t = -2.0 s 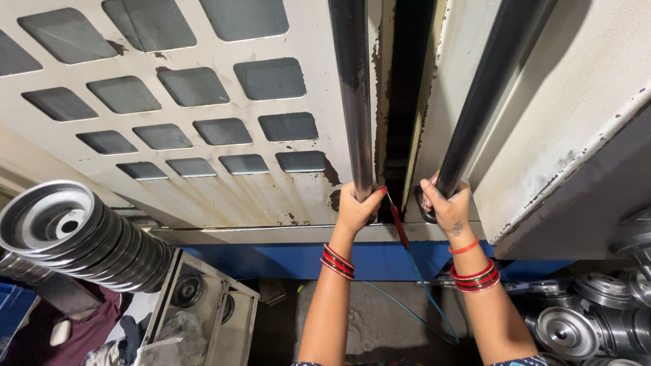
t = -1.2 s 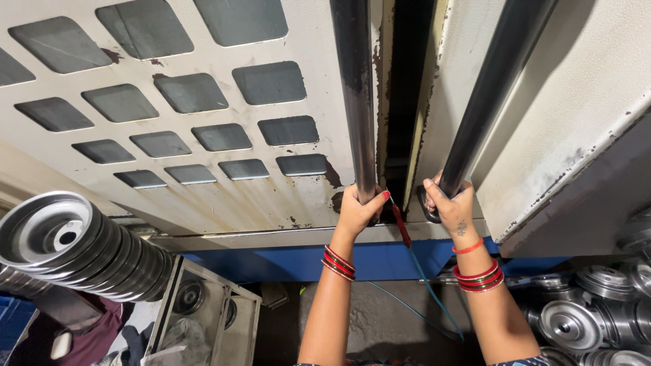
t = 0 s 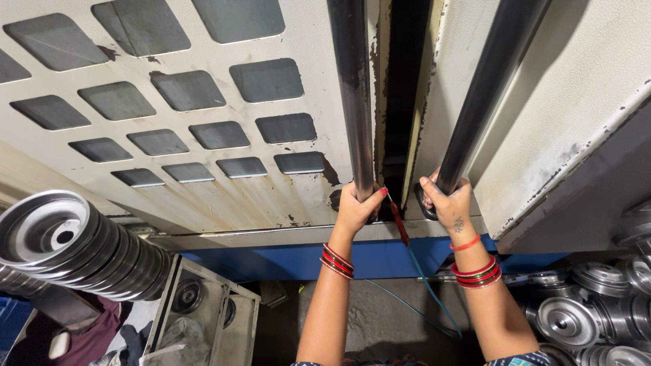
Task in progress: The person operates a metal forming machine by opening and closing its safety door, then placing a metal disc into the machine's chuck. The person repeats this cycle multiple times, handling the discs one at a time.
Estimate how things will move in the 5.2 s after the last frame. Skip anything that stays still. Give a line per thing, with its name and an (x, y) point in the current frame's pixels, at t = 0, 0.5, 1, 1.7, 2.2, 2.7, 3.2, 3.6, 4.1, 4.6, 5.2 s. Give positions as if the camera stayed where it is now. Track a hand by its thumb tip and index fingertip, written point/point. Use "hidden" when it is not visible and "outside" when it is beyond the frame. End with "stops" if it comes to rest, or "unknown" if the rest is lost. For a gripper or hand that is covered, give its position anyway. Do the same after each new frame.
sliding safety door with window grid: (203, 121) (190, 108) (192, 130) (81, 164) (60, 153) (45, 151) (19, 150) outside outside outside outside
plain sliding safety door with black handle: (519, 110) (489, 100) (515, 122) (401, 160) (362, 149) (341, 145) (306, 142) (297, 181) (288, 248) (178, 306) outside
left hand: (389, 183)/(383, 189) (368, 173)/(364, 178) (382, 200)/(378, 204) (285, 230)/(279, 236) (257, 218)/(253, 221) (235, 210)/(231, 214) (212, 207)/(209, 211) (195, 252)/(191, 256) (174, 313)/(170, 318) (80, 361)/(78, 362) outside
right hand: (423, 173)/(430, 180) (401, 164)/(408, 170) (417, 189)/(425, 196) (319, 220)/(327, 229) (290, 209)/(297, 216) (269, 199)/(276, 205) (245, 197)/(252, 202) (233, 240)/(240, 245) (216, 297)/(225, 303) (123, 344)/(133, 351) outside

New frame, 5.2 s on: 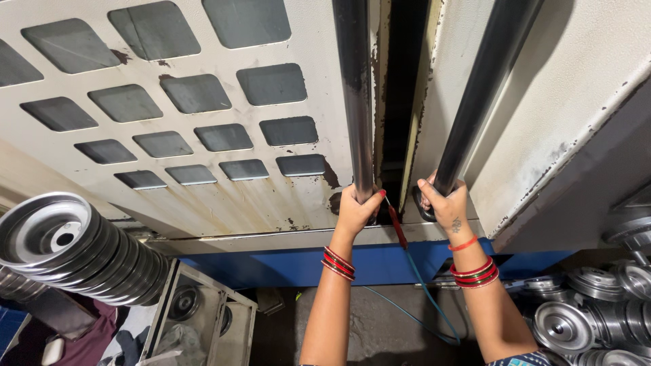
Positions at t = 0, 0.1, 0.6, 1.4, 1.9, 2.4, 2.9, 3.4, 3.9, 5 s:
sliding safety door with window grid: (209, 124) (222, 125) (238, 132) (268, 144) (261, 129) (239, 160) (236, 157) (218, 178) (180, 181) (254, 167)
plain sliding safety door with black handle: (514, 110) (530, 110) (551, 141) (619, 128) (595, 114) (613, 142) (610, 139) (616, 161) (574, 164) outside
right hand: (422, 173)/(429, 180) (423, 176)/(431, 183) (444, 212)/(451, 219) (492, 196)/(500, 204) (482, 179)/(489, 187) (483, 210)/(490, 217) (481, 214)/(491, 221) (471, 233)/(479, 239) (450, 231)/(459, 239) (523, 227)/(531, 238)

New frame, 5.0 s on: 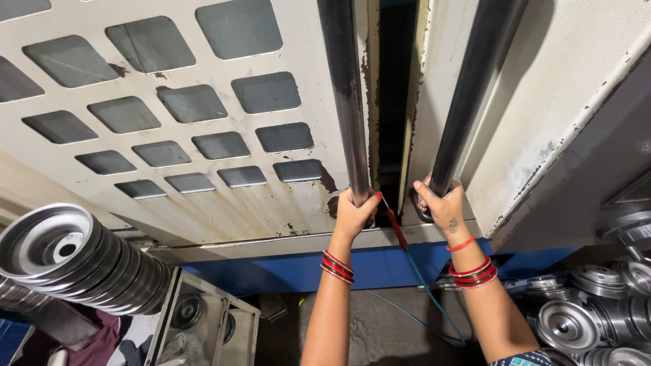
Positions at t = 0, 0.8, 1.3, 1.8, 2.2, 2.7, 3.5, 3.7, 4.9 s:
sliding safety door with window grid: (205, 131) (190, 166) (203, 169) (218, 173) (201, 244) (246, 211) (179, 233) (217, 215) outside
plain sliding safety door with black handle: (503, 112) (520, 145) (575, 145) (607, 148) outside outside outside outside outside
left hand: (388, 186)/(382, 191) (391, 218)/(384, 223) unknown
right hand: (413, 179)/(421, 187) (420, 209)/(428, 217) (458, 217)/(468, 224) (475, 222)/(486, 231) (503, 290)/(515, 298) (540, 269)/(550, 276) (490, 285)/(504, 293) (521, 268)/(533, 277) outside

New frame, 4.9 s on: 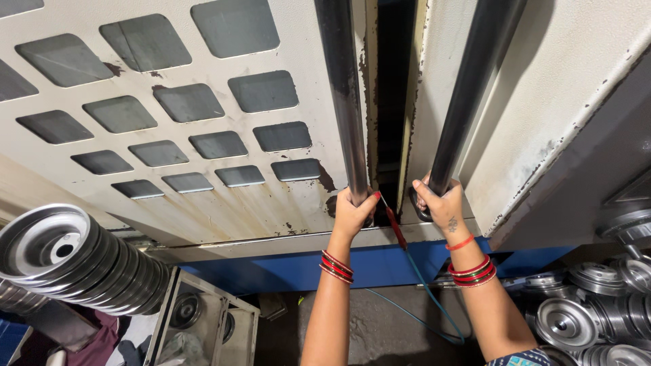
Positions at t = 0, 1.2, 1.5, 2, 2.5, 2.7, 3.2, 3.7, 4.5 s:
sliding safety door with window grid: (202, 130) (59, 224) outside (72, 219) outside outside outside hidden hidden
plain sliding safety door with black handle: (503, 110) (443, 204) (348, 206) (468, 197) (509, 338) outside outside hidden outside
left hand: (387, 187)/(382, 191) (310, 278)/(304, 282) (237, 277)/(233, 281) (332, 275)/(326, 279) outside outside outside outside outside
right hand: (412, 179)/(420, 186) (344, 264)/(353, 271) (270, 265)/(280, 271) (369, 260)/(379, 268) outside outside outside outside outside

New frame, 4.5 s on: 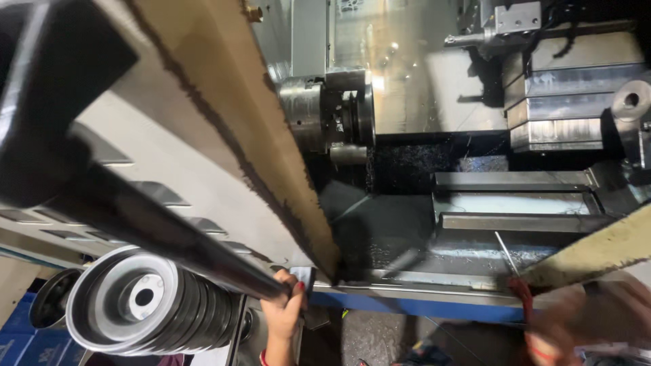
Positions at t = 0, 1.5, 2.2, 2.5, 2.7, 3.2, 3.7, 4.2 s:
sliding safety door with window grid: (173, 178) (371, 119) (371, 119) (371, 119) (371, 119) (371, 119) (371, 119) (331, 64)
grooved metal pulley disc: (356, 109) outside outside outside outside outside hidden hidden
grooved metal pulley disc: (124, 300) (124, 300) (124, 300) (307, 157) (300, 164) (291, 167) (389, 214) (484, 52)
left hand: (298, 283)/(292, 291) outside outside outside outside (343, 236)/(311, 232) (325, 205)/(294, 190) (370, 147)/(353, 148)
right hand: (539, 275)/(569, 274) outside/(347, 365) outside (327, 203)/(315, 172) (322, 205)/(317, 183) (290, 177)/(300, 174) (425, 180)/(409, 178) (490, 57)/(485, 35)

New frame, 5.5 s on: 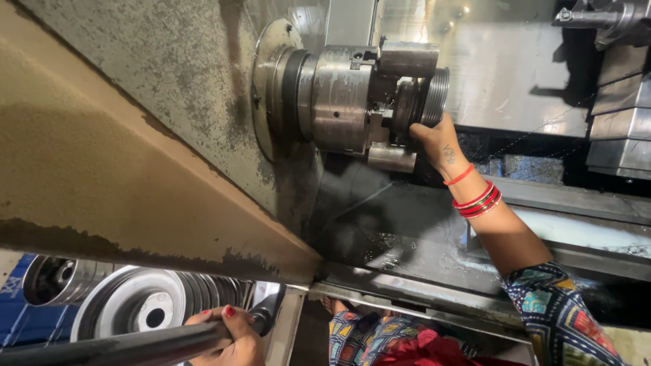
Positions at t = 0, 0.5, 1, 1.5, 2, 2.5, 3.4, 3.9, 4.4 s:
sliding safety door with window grid: (122, 219) (110, 215) (99, 211) (100, 202) (104, 219) (100, 219) (103, 226) (87, 194) (89, 203)
grooved metal pulley disc: (424, 104) (415, 105) (411, 108) (412, 103) (411, 105) (403, 109) (409, 107) (411, 92) (401, 108)
steel three-jaw chuck: (351, 102) (351, 102) (351, 102) (351, 102) (351, 102) (351, 102) (337, 101) (333, 96) (327, 103)
left hand: (231, 310)/(208, 312) (228, 309)/(205, 312) (225, 311)/(200, 315) (229, 303)/(205, 306) (219, 310)/(199, 310) (219, 311)/(197, 314) (225, 313)/(208, 319) (241, 301)/(228, 306) (239, 294)/(218, 296)
right hand: (410, 127)/(407, 113) (404, 129)/(401, 114) (398, 132)/(395, 118) (400, 128)/(396, 116) (397, 129)/(395, 115) (390, 130)/(388, 116) (398, 130)/(398, 120) (383, 137)/(382, 121) (377, 136)/(410, 97)

